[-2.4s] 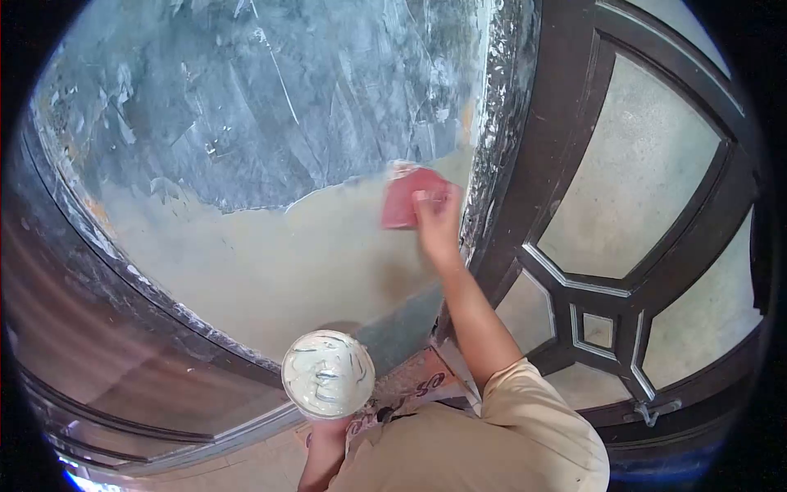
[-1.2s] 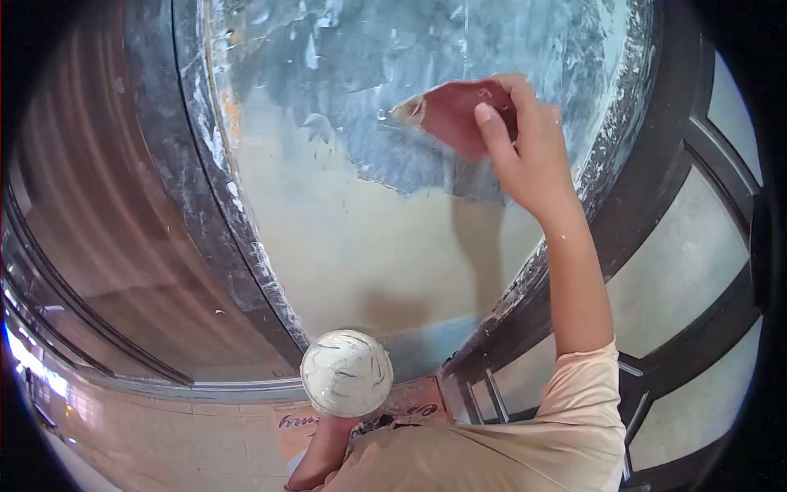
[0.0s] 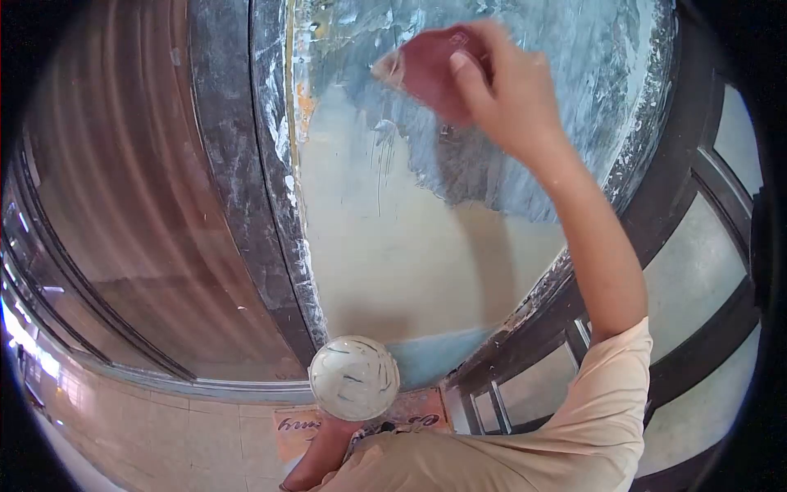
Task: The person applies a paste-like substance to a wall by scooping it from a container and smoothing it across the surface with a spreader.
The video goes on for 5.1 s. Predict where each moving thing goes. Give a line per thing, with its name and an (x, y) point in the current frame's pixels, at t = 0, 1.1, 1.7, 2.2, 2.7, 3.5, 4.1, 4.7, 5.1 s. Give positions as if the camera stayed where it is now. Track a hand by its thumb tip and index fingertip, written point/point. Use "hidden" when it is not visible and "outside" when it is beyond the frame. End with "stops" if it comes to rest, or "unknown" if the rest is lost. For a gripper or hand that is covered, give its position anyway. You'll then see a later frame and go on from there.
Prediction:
red plastic spreader: (433, 71) (356, 118) (360, 231) (355, 247) (409, 80) (390, 329) (444, 315) (492, 331) (528, 284)
round container of white paste: (354, 378) (338, 384) (338, 383) (334, 385) (333, 388) (368, 367) (397, 368) (429, 361) (457, 358)
left hand: (317, 371)/(355, 352) (305, 377)/(338, 358) (300, 376)/(338, 355) (300, 380)/(337, 359) (304, 378)/(342, 361) (315, 364)/(361, 339) (352, 365)/(387, 338) (397, 355)/(423, 334) (432, 348)/(456, 330)
right hand: (459, 60)/(461, 38) (375, 119)/(394, 90) (372, 234)/(383, 210) (365, 245)/(375, 230) (421, 74)/(452, 41) (385, 319)/(392, 300) (447, 306)/(450, 292) (508, 329)/(507, 323) (543, 286)/(534, 285)

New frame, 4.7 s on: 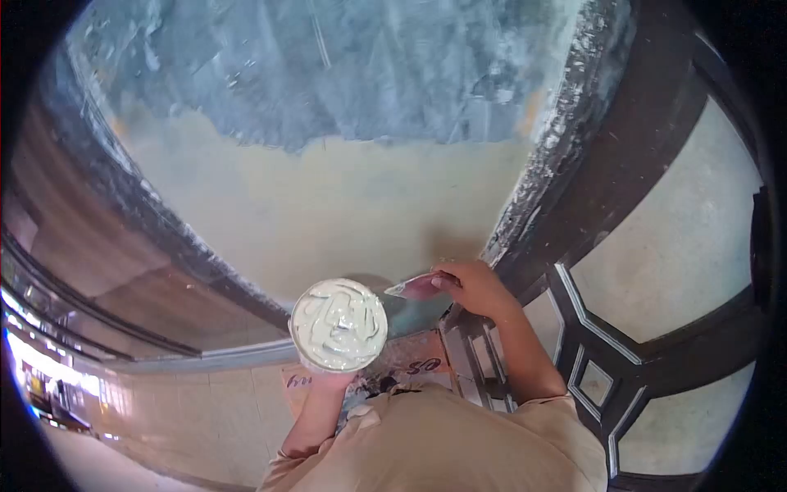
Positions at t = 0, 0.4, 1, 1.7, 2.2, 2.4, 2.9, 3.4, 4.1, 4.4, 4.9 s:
red plastic spreader: (418, 287) (473, 223) (492, 172) (482, 196) (493, 182) (462, 254) (472, 191) (447, 233) (400, 220) (396, 276) (398, 228)
round container of white paste: (338, 325) (367, 323) (365, 325) (367, 326) (362, 329) (364, 330) (370, 332) (369, 331) (343, 342) (331, 349) (320, 350)
left hand: (299, 321)/(330, 295) (332, 313)/(364, 289) (332, 322)/(361, 299) (336, 317)/(367, 296) (330, 322)/(358, 301) unknown
right hand: (440, 284)/(440, 276) (493, 225)/(484, 223) (514, 189)/(502, 188) (498, 203)/(489, 203) (507, 195)/(495, 196) (473, 255)/(468, 258) (486, 201)/(478, 200) (461, 242)/(454, 235) (418, 230)/(411, 228) (406, 281)/(403, 279) (419, 231)/(425, 224)

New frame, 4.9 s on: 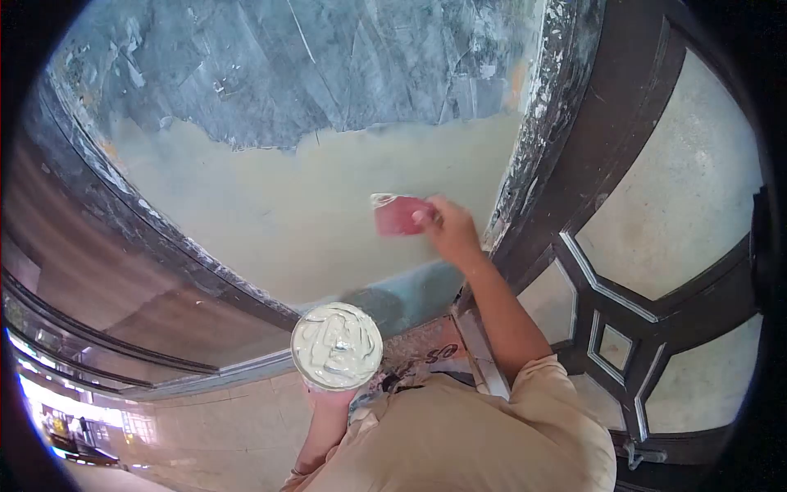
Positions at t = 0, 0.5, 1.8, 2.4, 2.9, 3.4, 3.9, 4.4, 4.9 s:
red plastic spreader: (400, 214) (409, 209) (270, 217) (337, 265) (378, 321) (342, 284) (356, 293) (318, 226) (344, 275)
round container of white paste: (337, 347) (332, 343) (293, 355) (299, 353) (304, 352) (299, 352) (313, 354) (294, 352) (289, 355)
left hand: (302, 345)/(328, 318) (299, 340)/(325, 315) (290, 363)/(290, 336) unknown
right hand: (421, 215)/(426, 207) (426, 203)/(442, 192) (287, 232)/(294, 231) (355, 261)/(353, 257) (390, 319)/(390, 322) (359, 274)/(349, 269) (369, 273)/(362, 274) (336, 230)/(337, 228) (361, 275)/(358, 271)

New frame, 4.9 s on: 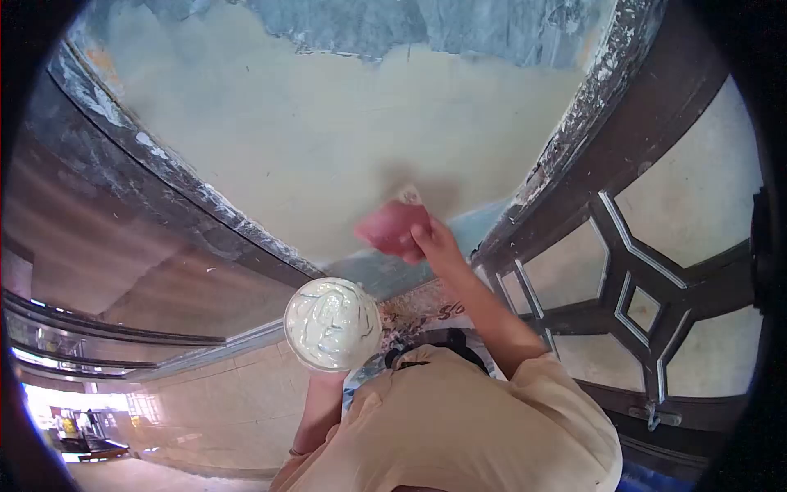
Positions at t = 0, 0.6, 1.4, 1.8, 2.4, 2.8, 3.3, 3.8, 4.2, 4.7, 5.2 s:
red plastic spreader: (393, 225) (419, 241) (466, 204) (493, 202) (496, 235) (478, 236) (479, 245) (532, 151) (428, 203) (376, 198) (394, 183)
round container of white paste: (332, 323) (343, 326) hidden hidden (439, 251) (462, 144) (305, 114) (397, 243) (353, 277) (339, 278) (327, 264)
right hand: (416, 224)/(408, 221) (434, 242)/(433, 241) (487, 206)/(482, 205) (508, 201)/(503, 206) (513, 233)/(511, 239) (496, 231)/(493, 235) (494, 232)/(489, 231) (558, 148)/(573, 132) (456, 240)/(463, 222) (432, 217)/(425, 206) (445, 164)/(439, 143)

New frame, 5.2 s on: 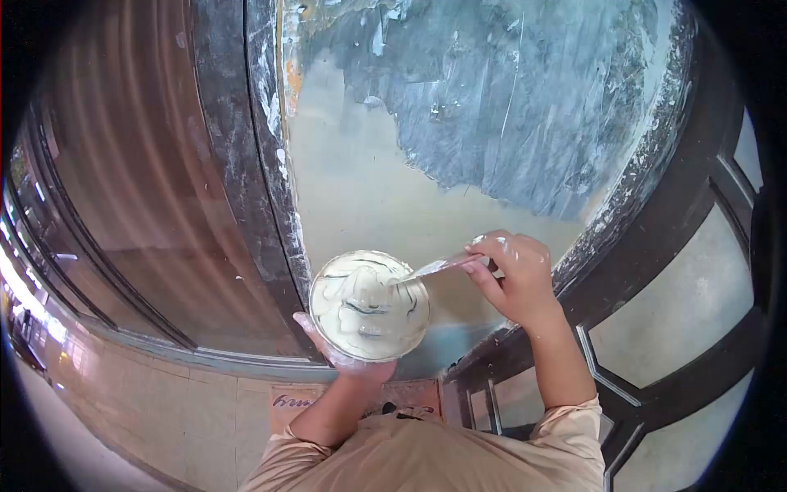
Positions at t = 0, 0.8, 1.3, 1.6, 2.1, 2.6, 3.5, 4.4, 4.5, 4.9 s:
red plastic spreader: (440, 266) (447, 250) (466, 209) (493, 160) (452, 186) (477, 150) (448, 222) (505, 256) (498, 294) (529, 250)
round container of white paste: (369, 305) (362, 312) (375, 332) (361, 329) (356, 327) (351, 325) (342, 329) hidden hidden hidden
left hand: (293, 318)/(343, 267) (297, 302)/(359, 269) (317, 310)/(378, 295) (315, 314)/(357, 295) unknown
right hand: (471, 265)/(472, 252) (468, 268)/(461, 265) (476, 205)/(494, 176) (496, 159)/(518, 138) (465, 176)/(481, 151) (477, 147)/(506, 124) (469, 219)/(480, 209) (522, 254)/(522, 254) (512, 293)/(505, 298) (544, 258)/(538, 257)

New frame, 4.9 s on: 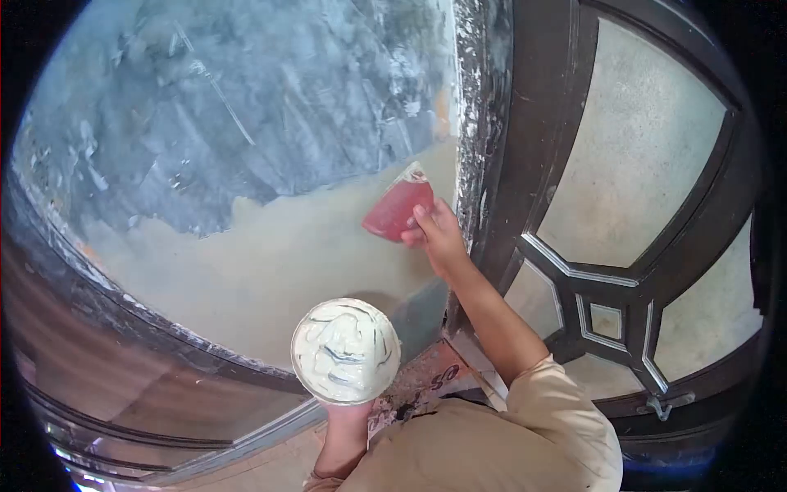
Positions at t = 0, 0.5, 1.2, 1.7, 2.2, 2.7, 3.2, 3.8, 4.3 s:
red plastic spreader: (400, 207) (428, 238) (430, 209) (443, 310) (432, 214) (441, 297) (434, 271) (388, 212) (413, 237)
round container of white paste: hidden hidden (422, 304) hidden hidden hidden (406, 351) (362, 377) (349, 374)
right hand: (420, 206)/(417, 206) (444, 238)/(439, 239) (453, 211)/(443, 215) (455, 309)/(451, 312) (453, 220)/(443, 222) (453, 295)/(449, 299) (449, 272)/(445, 271) (408, 221)/(402, 220) (429, 237)/(423, 238)

